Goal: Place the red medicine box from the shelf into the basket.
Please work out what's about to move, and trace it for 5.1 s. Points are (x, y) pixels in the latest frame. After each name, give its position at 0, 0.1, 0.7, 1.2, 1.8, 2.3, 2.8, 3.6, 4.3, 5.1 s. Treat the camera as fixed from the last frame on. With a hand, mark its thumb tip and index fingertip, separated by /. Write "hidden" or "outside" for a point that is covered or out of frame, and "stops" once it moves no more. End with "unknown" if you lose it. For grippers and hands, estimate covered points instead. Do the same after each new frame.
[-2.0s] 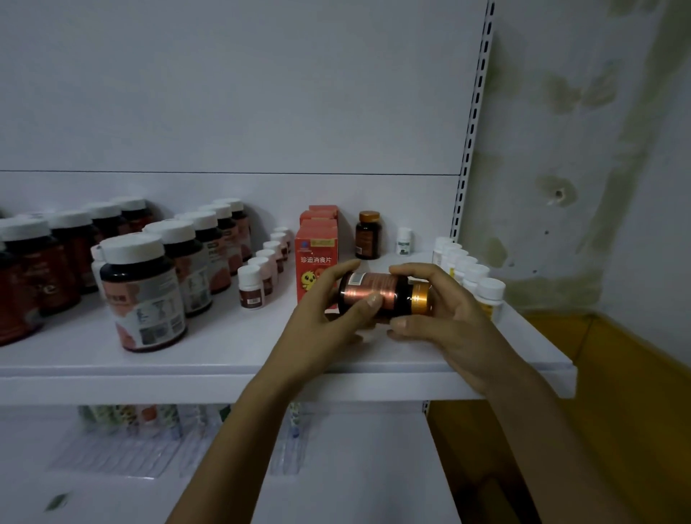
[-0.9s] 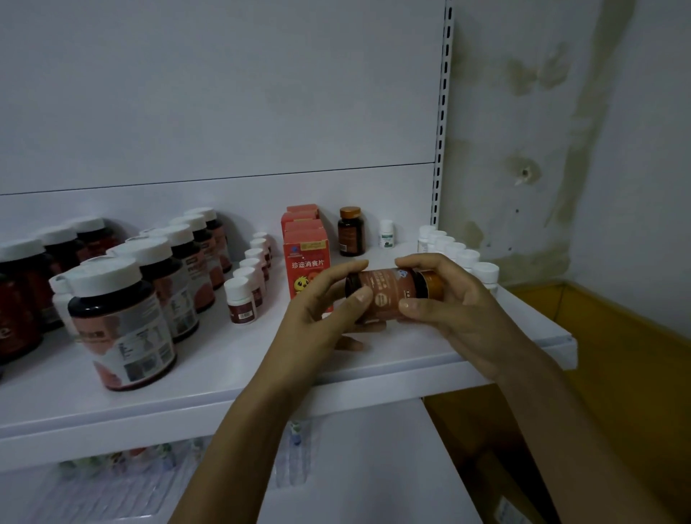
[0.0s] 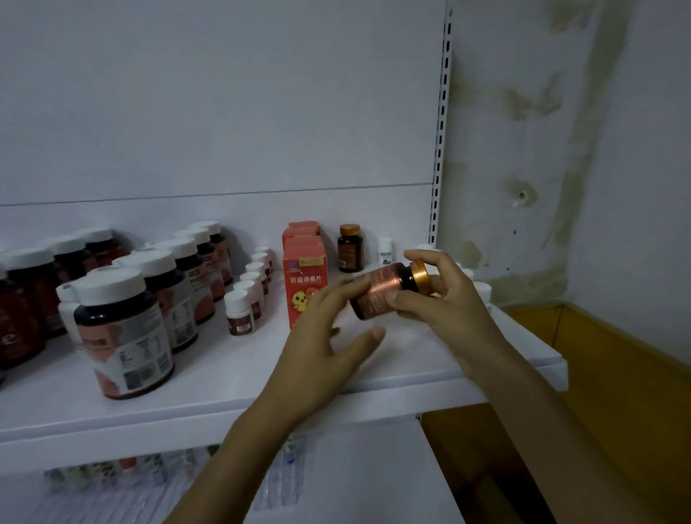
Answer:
brown medicine bottle with gold cap: (389, 290) (376, 275) (333, 255) (343, 244) stops
brown medicine bottle with gold cap: (350, 248) (350, 248) (350, 248) (337, 219) (349, 289) (353, 307) (357, 314) (375, 296) (356, 265) (351, 253)
left hand: (387, 327)/(375, 277) (360, 310)/(349, 258) (325, 292)/(308, 233) (322, 288)/(306, 231) (356, 321)/(334, 272) (346, 318)/(339, 282) (342, 311)/(345, 291) (358, 325)/(330, 274) (337, 336)/(298, 253) (334, 330)/(294, 249)
right hand: (386, 295)/(402, 254) (378, 277)/(400, 233) (332, 224)/(370, 204) (329, 206)/(345, 202) (387, 271)/(375, 263) (357, 299)/(353, 294) (360, 319)/(358, 281) (376, 301)/(396, 262) (345, 264)/(352, 231) (291, 272)/(319, 248)

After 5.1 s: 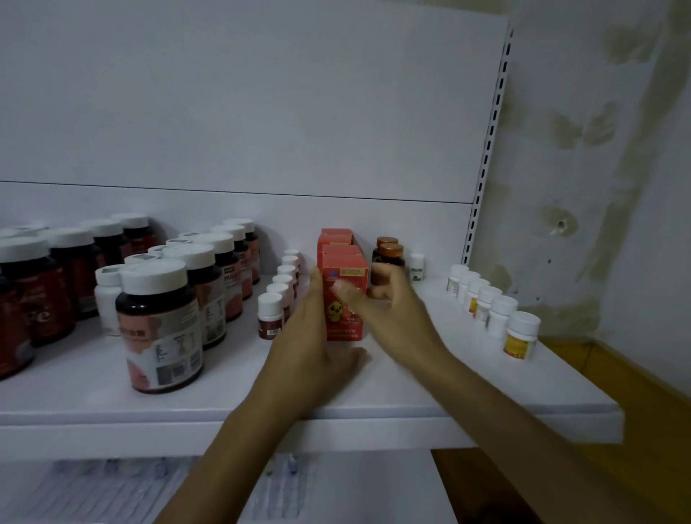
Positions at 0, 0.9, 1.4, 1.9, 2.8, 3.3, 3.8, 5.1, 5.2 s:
red medicine box with cartoon figure: (344, 297) (352, 293) (368, 289) (380, 292) (367, 304) (343, 307) (347, 288) stops
red medicine box with cartoon figure: hidden hidden hidden (339, 256) (339, 256) (339, 256) (329, 251) (417, 326) (417, 327)
left hand: (370, 347)/(340, 258) (366, 333)/(328, 296) (367, 333)/(336, 295) (376, 325)/(350, 278) (373, 333)/(350, 291) (347, 313)/(325, 241) (346, 313)/(320, 242) (369, 338)/(359, 285) (375, 340)/(358, 282)
right hand: (335, 283)/(361, 260) (376, 308)/(363, 299) (380, 300)/(366, 291) (378, 305)/(362, 292) (364, 318)/(364, 286) (343, 322)/(352, 291) (314, 241)/(354, 259) (455, 287)/(404, 320) (438, 286)/(404, 314)

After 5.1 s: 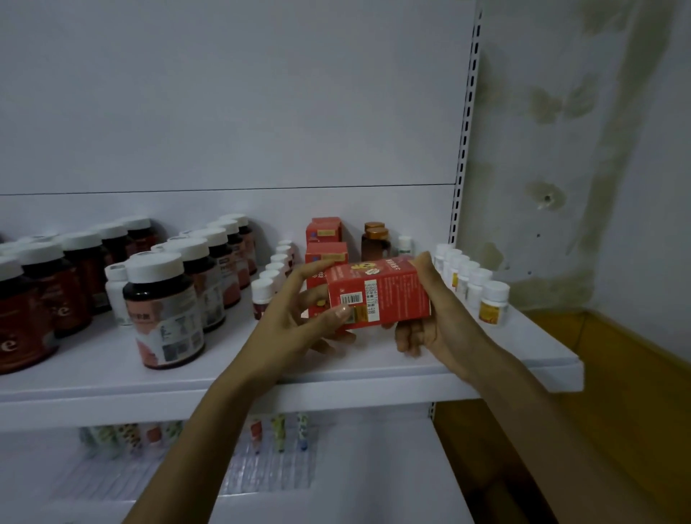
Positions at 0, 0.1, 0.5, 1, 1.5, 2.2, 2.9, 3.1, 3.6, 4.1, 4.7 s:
red medicine box with cartoon figure: (378, 292) (378, 293) (377, 290) (378, 290) (376, 294) (367, 287) (374, 284) (392, 201) (324, 219) (330, 244) (325, 238)
left hand: (344, 308)/(336, 263) (349, 310)/(335, 261) (343, 298)/(348, 279) (359, 319)/(345, 273) (351, 303)/(342, 268) (347, 315)/(325, 259) (345, 300)/(329, 251) (308, 254)/(305, 226) (321, 274)/(324, 251) (320, 281)/(324, 250) (316, 271)/(324, 248)
right hand: (418, 259)/(379, 292) (404, 259)/(379, 287) (400, 298)/(393, 261) (389, 303)/(390, 261) (393, 305)/(385, 264) (394, 307)/(383, 270) (401, 287)/(391, 246) (413, 202)/(409, 198) (295, 198)/(331, 194) (298, 244)/(334, 247) (288, 231)/(326, 219)

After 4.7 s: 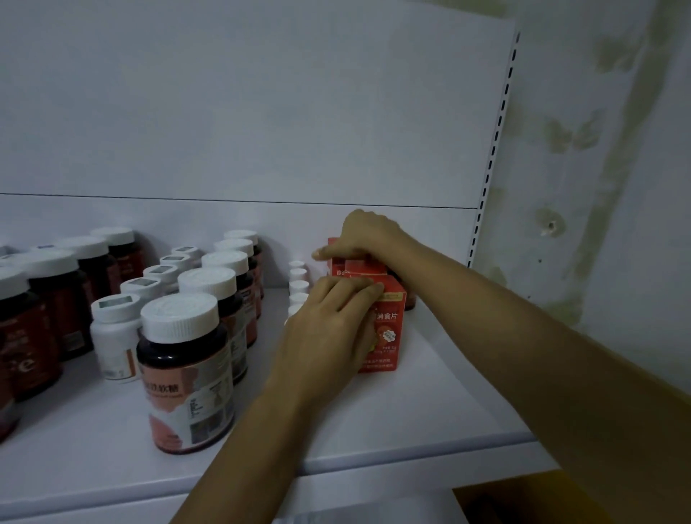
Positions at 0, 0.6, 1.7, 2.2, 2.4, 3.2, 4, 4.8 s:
red medicine box with cartoon figure: (348, 260) (467, 278) (497, 375) (490, 371) (490, 368) (494, 383) (376, 229) (357, 263)
left hand: (372, 314)/(374, 284) (417, 318)/(386, 278) (440, 400)/(403, 319) (414, 354)/(415, 327) (413, 376)/(406, 326) (452, 395)/(423, 331) (398, 304)/(382, 279) (395, 300)/(384, 277)
right hand: (314, 255)/(352, 241) (505, 266)/(497, 280) (502, 365)/(462, 326) (493, 391)/(482, 321) (509, 402)/(475, 299) (502, 363)/(472, 315) (352, 207)/(375, 191) (328, 250)/(343, 256)

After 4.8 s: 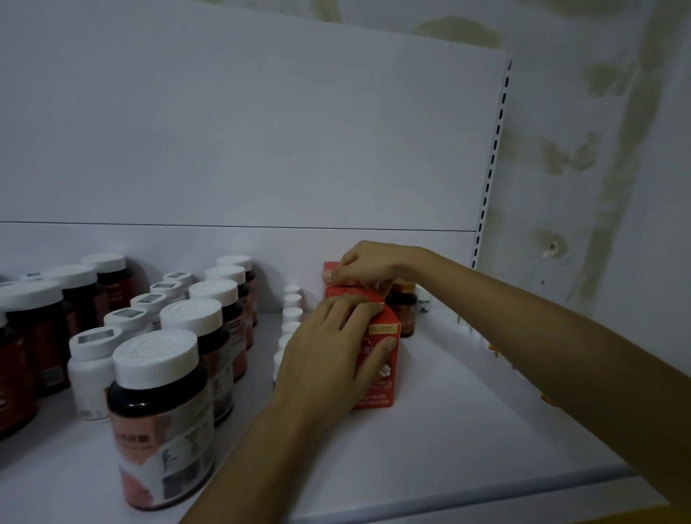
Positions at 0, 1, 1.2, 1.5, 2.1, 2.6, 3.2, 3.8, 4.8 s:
red medicine box with cartoon figure: (330, 269) (334, 199) (392, 233) (435, 342) (410, 372) (371, 387) (378, 388) (400, 405) (400, 410)
left hand: (389, 333)/(379, 307) (388, 333)/(378, 310) (395, 327)/(370, 286) (420, 356)/(370, 386) (415, 386)/(357, 368) (393, 438)/(370, 394) (386, 448)/(364, 382) (412, 444)/(362, 357) (400, 462)/(387, 403)
right hand: (322, 277)/(338, 282) (355, 179)/(372, 177) (438, 222)/(434, 225) (513, 337)/(490, 317) (477, 385)/(471, 348) (419, 375)/(412, 360) (430, 348)/(409, 355) (485, 423)/(447, 373) (479, 455)/(440, 367)

